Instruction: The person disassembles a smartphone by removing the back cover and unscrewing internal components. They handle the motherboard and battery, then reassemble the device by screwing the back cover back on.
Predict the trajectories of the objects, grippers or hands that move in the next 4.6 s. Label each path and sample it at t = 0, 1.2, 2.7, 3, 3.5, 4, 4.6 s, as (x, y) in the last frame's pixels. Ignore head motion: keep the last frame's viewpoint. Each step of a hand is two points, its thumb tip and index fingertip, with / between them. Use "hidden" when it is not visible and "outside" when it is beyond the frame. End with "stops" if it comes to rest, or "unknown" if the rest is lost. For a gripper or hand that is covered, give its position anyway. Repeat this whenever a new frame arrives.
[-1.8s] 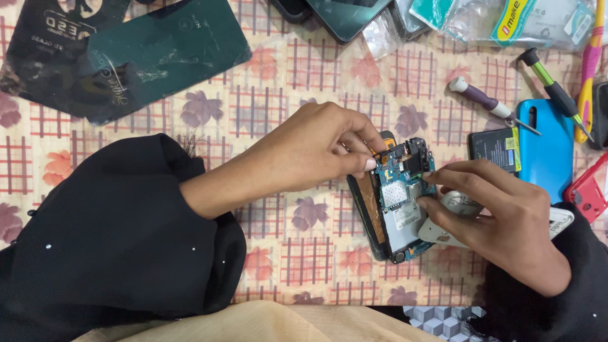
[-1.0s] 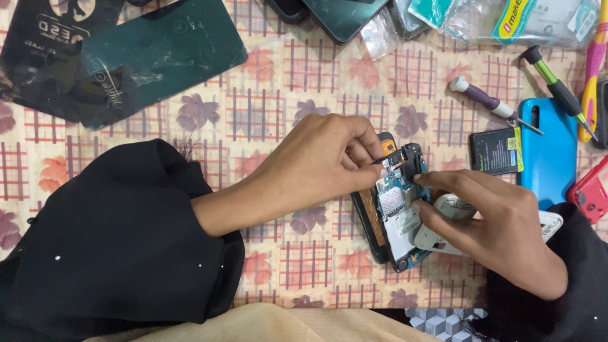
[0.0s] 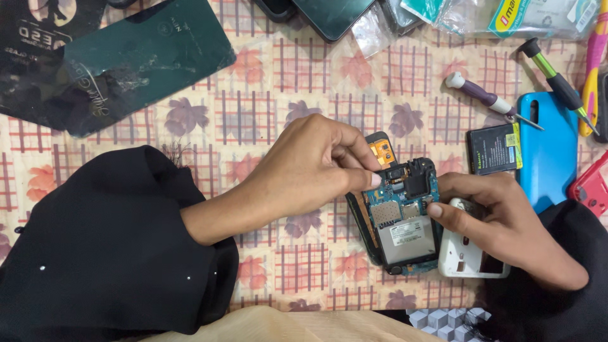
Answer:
blue phone motherboard assembly: (404, 216) (397, 210) (398, 191) (399, 189) (397, 189) (398, 191) (395, 199)
white phone back housing: (481, 241) (480, 244) (507, 230) (509, 229) (486, 219) (485, 218) (484, 224)
left hand: (366, 182)/(369, 171) (397, 206)/(390, 148) (379, 190)/(368, 156) (382, 188)/(370, 156) (385, 191)/(371, 155) (386, 196)/(374, 154) (386, 201)/(377, 162)
right hand: (433, 213)/(431, 208) (431, 227)/(423, 206) (450, 215)/(449, 189) (446, 212)/(444, 181) (445, 194)/(439, 173) (443, 191)/(440, 178) (436, 202)/(437, 185)

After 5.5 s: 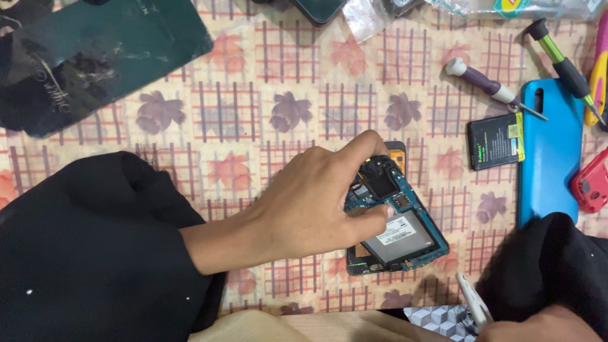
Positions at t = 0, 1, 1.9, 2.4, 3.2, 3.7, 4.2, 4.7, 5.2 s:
blue phone motherboard assembly: (393, 215) (401, 196) (395, 229) (395, 215) (403, 199) (408, 213) (404, 211) (400, 208) (399, 210)
white phone back housing: (477, 306) (508, 262) (514, 269) (490, 250) (496, 241) (502, 246) (496, 243) (491, 243) (491, 241)
left hand: (381, 216)/(379, 166) (378, 185)/(372, 151) (377, 222)/(379, 178) (412, 197)/(401, 152) (360, 179)/(360, 163) (362, 169)/(357, 163) (362, 176)/(359, 168) (359, 180)/(356, 165) (363, 170)/(371, 137)
right hand: (490, 252)/(483, 217) (473, 264)/(463, 195) (457, 258)/(436, 218) (437, 223)/(431, 214) (438, 207)/(436, 171) (437, 217)/(431, 186) (433, 212)/(431, 187) (428, 209)/(429, 180) (432, 213)/(422, 158)

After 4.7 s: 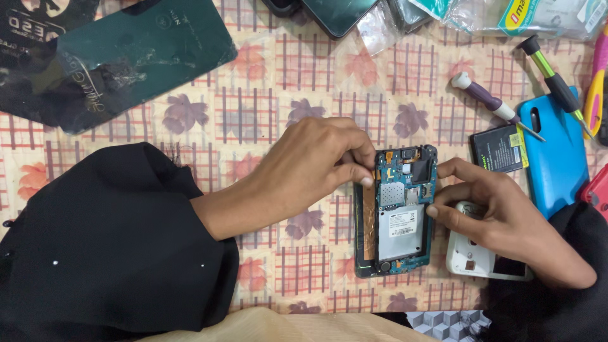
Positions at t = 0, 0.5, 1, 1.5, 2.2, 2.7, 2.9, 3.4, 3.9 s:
left hand: (366, 181)/(363, 167) (370, 170)/(378, 138) (368, 165)/(387, 150) (378, 183)/(369, 165) (381, 180)/(374, 154) (372, 168)/(376, 149) (376, 179)/(368, 161) (370, 180)/(363, 164) (370, 180)/(367, 160)
right hand: (430, 212)/(430, 185) (433, 216)/(423, 164) (435, 215)/(429, 168) (442, 214)/(441, 162) (438, 217)/(443, 142) (434, 219)/(432, 150) (432, 220)/(431, 149) (430, 221)/(428, 150) (425, 222)/(424, 148)

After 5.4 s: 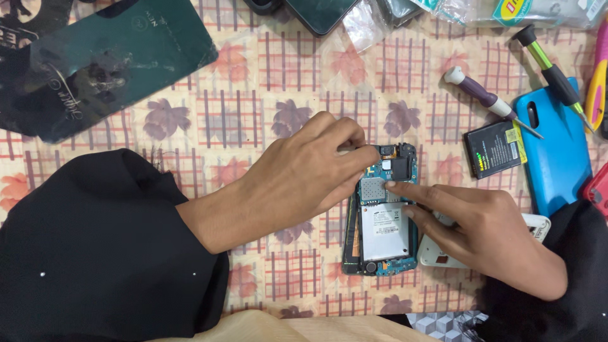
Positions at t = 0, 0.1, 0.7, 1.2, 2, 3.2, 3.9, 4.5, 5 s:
blue phone motherboard assembly: (387, 208) (386, 207) (388, 209) (388, 208) (382, 209) (379, 215) (380, 213) (380, 214) (376, 217)
white phone back housing: (483, 240) (481, 241) (508, 234) (515, 232) (544, 237) (537, 241) (537, 242) (505, 244) (495, 243)
left hand: (357, 182)/(369, 158) (358, 182)/(370, 158) (356, 177)/(363, 147) (362, 197)/(361, 148) (368, 200)/(363, 146) (355, 173)/(358, 147) (355, 173)/(359, 148) (360, 172)/(366, 137) (357, 175)/(361, 143)
right hand: (410, 217)/(392, 185) (407, 219)/(391, 186) (443, 218)/(428, 195) (431, 225)/(432, 205) (439, 250)/(423, 219) (434, 240)/(415, 217) (439, 245)/(415, 214) (423, 248)/(414, 207) (424, 243)/(409, 187)

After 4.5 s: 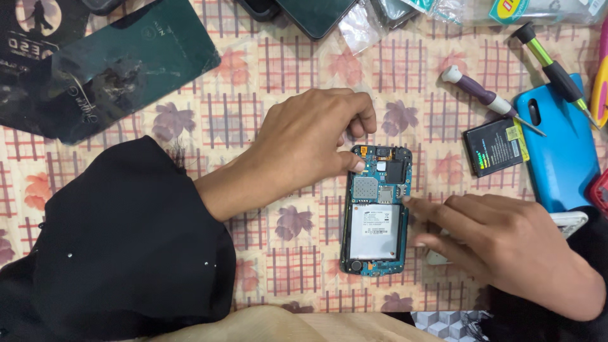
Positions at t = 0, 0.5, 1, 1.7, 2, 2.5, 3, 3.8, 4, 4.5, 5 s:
white phone back housing: (503, 239) (495, 239) (495, 240) (494, 239) (494, 233) (491, 226) stops
left hand: (356, 168)/(361, 134) (353, 171)/(357, 140) (353, 170)/(355, 148) (356, 173)/(356, 162) (350, 173)/(353, 164) (324, 181)/(339, 164) (347, 180)/(347, 163) (349, 177)/(344, 161) (352, 182)/(346, 163) (350, 179)/(348, 162) (351, 178)/(339, 171)
right hand: (421, 244)/(412, 203) (423, 239)/(408, 183) (418, 237)/(403, 176) (413, 230)/(401, 177) (417, 227)/(400, 175) (413, 222)/(401, 175) stops

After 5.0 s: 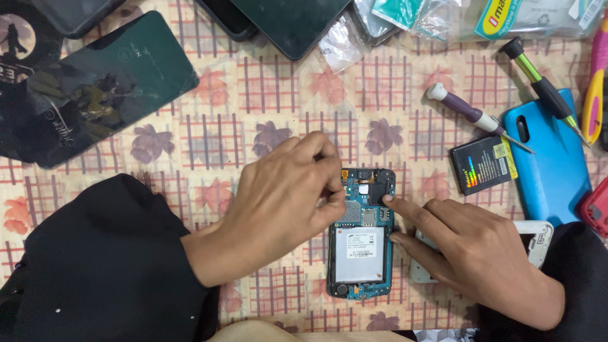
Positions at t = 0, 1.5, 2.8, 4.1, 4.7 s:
white phone back housing: (481, 252) (482, 254) (494, 265) (481, 302) (482, 299)
left hand: (339, 201)/(326, 193) (348, 193)/(377, 177) (341, 204)/(349, 182) (370, 256)/(345, 185) (347, 227)/(347, 184)
right hand: (401, 243)/(392, 199) (404, 242)/(393, 194) (411, 262)/(402, 246) (378, 309)/(372, 284) (381, 309)/(379, 286)

